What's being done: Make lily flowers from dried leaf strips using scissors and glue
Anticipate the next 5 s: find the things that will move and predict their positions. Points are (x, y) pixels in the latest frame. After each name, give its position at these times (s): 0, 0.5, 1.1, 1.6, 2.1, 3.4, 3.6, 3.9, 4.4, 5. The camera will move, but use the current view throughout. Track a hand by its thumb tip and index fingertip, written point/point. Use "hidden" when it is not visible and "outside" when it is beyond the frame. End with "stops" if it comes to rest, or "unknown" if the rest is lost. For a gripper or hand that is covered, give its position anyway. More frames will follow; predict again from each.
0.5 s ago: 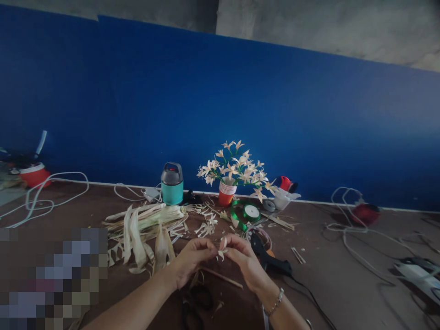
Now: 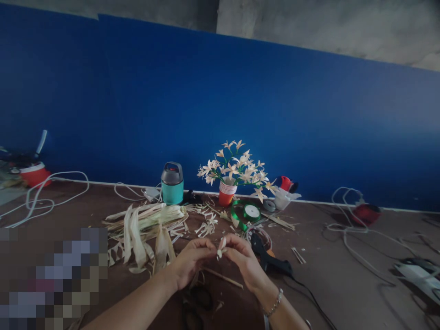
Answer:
small dried-leaf lily flower: (221, 247) (219, 245) (218, 245) (224, 239) (222, 239) (223, 242) (221, 242) (219, 244) (218, 238) (222, 239)
left hand: (219, 253)/(214, 253) (214, 247)/(210, 251) (214, 248)/(209, 251) (220, 248)/(220, 241) (220, 245)/(220, 249) (222, 251)/(220, 255) (218, 253)/(220, 257) (218, 258)/(223, 264) (219, 247)/(218, 247) (215, 248)/(218, 251)
right hand: (221, 250)/(222, 252) (221, 247)/(220, 243) (218, 248)/(220, 248) (225, 242)/(226, 245) (222, 242)/(221, 243) (223, 244)/(220, 233) (221, 246)/(220, 246) (218, 248)/(219, 249) (222, 238)/(224, 246) (224, 240)/(226, 252)

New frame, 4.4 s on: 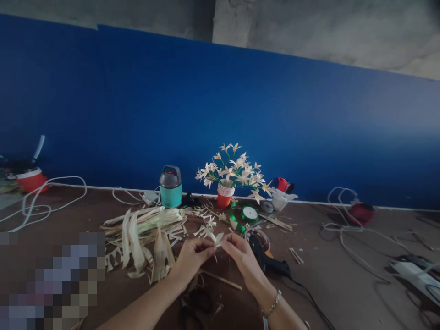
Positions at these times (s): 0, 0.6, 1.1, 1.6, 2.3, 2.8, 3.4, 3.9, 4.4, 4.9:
small dried-leaf lily flower: (217, 240) (220, 242) (210, 232) stops
black hot glue gun: (262, 257) (262, 257) (258, 254) (238, 245) (227, 256) stops
left hand: (217, 249)/(217, 250) (214, 250)/(216, 253) (212, 242)/(211, 245) stops
right hand: (221, 240)/(222, 248) (222, 242)/(225, 253) (277, 271)/(263, 248) (232, 249)/(236, 252) (226, 262)/(227, 265) stops

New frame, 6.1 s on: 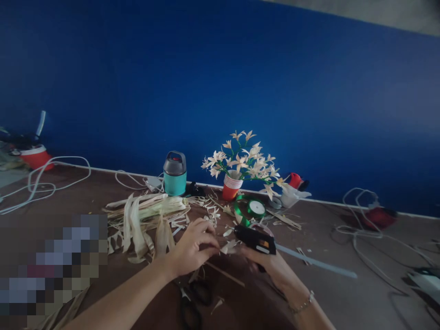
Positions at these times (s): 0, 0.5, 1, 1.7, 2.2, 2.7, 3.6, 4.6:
small dried-leaf lily flower: (214, 240) (225, 238) (214, 219) (211, 218) (213, 220) (214, 223) stops
black hot glue gun: (256, 241) (244, 255) (256, 263) (267, 251) stops
dried-leaf petal: (228, 233) (228, 233) (228, 233) (223, 234) (221, 234) (215, 233) (220, 232) hidden
left hand: (219, 248)/(220, 252) (219, 241)/(218, 246) (210, 228)/(212, 232) (208, 226)/(210, 229) (210, 228)/(211, 230) (213, 230)/(213, 232) (214, 231)/(211, 235) (217, 235)/(212, 240)
right hand: (240, 251)/(243, 259) (256, 263)/(243, 248) (281, 280)/(259, 259) (220, 247)/(218, 246) (220, 236)/(224, 239) (214, 239)/(215, 233) (218, 235)/(222, 238) (225, 233)/(224, 237)

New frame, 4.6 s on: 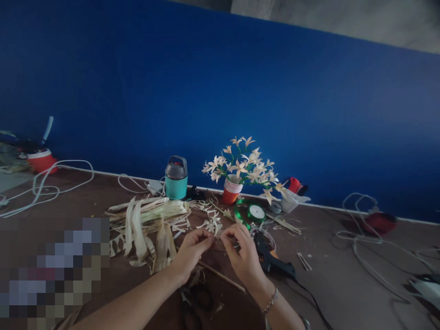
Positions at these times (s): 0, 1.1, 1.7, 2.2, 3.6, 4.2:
small dried-leaf lily flower: (214, 229) (216, 230) (217, 232) (221, 233) (222, 238) (220, 237)

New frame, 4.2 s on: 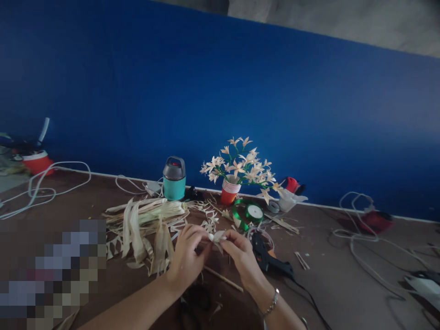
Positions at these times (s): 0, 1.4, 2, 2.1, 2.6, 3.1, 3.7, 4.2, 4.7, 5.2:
small dried-leaf lily flower: (218, 237) (220, 241) (218, 241) (217, 241) (216, 240) (215, 238) (211, 231) (210, 232) (219, 242) (222, 243)
black hot glue gun: (265, 254) (265, 254) (265, 254) (265, 254) (265, 254) (265, 254) (261, 253) (262, 236) (237, 234) (238, 237)
left hand: (210, 241)/(211, 242) (212, 246)/(214, 245) (213, 248)/(215, 251) (213, 248)/(215, 251) (214, 247)/(214, 249) (213, 244)/(213, 247) (208, 237)/(210, 240) (210, 239)/(209, 244) (215, 249)/(214, 249) (220, 257)/(222, 254)
right hand: (219, 241)/(223, 247) (221, 241)/(222, 245) (220, 241)/(223, 246) (220, 241)/(222, 246) (220, 241)/(221, 246) (220, 241)/(221, 245) (278, 262)/(265, 246) (246, 242)/(247, 237) (224, 246)/(224, 239) (225, 246)/(228, 237)

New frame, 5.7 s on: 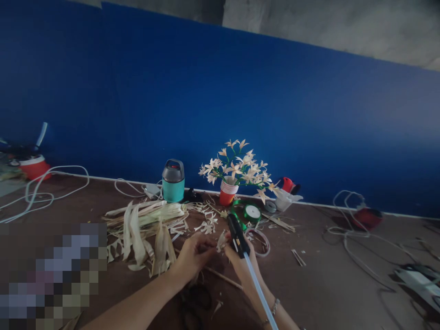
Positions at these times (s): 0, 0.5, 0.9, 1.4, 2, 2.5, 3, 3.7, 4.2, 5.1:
small dried-leaf lily flower: (221, 241) (219, 239) (219, 238) (218, 241) (215, 234) (222, 242) (210, 225) stops
black hot glue gun: (238, 236) (240, 234) (240, 231) (239, 232) (243, 233) (241, 234) (239, 245) (228, 250) stops
left hand: (214, 248)/(216, 250) (217, 246)/(214, 252) (214, 245)/(214, 249) (213, 248)/(216, 250) (218, 242)/(213, 245) (224, 256)/(218, 254) (213, 236)/(208, 240) stops
right hand: (222, 243)/(226, 238) (224, 241)/(228, 236) (224, 241)/(226, 234) (222, 244)/(223, 237) (225, 239)/(227, 237) (224, 244)/(224, 244) (228, 242)/(229, 247) (228, 254)/(227, 256) stops

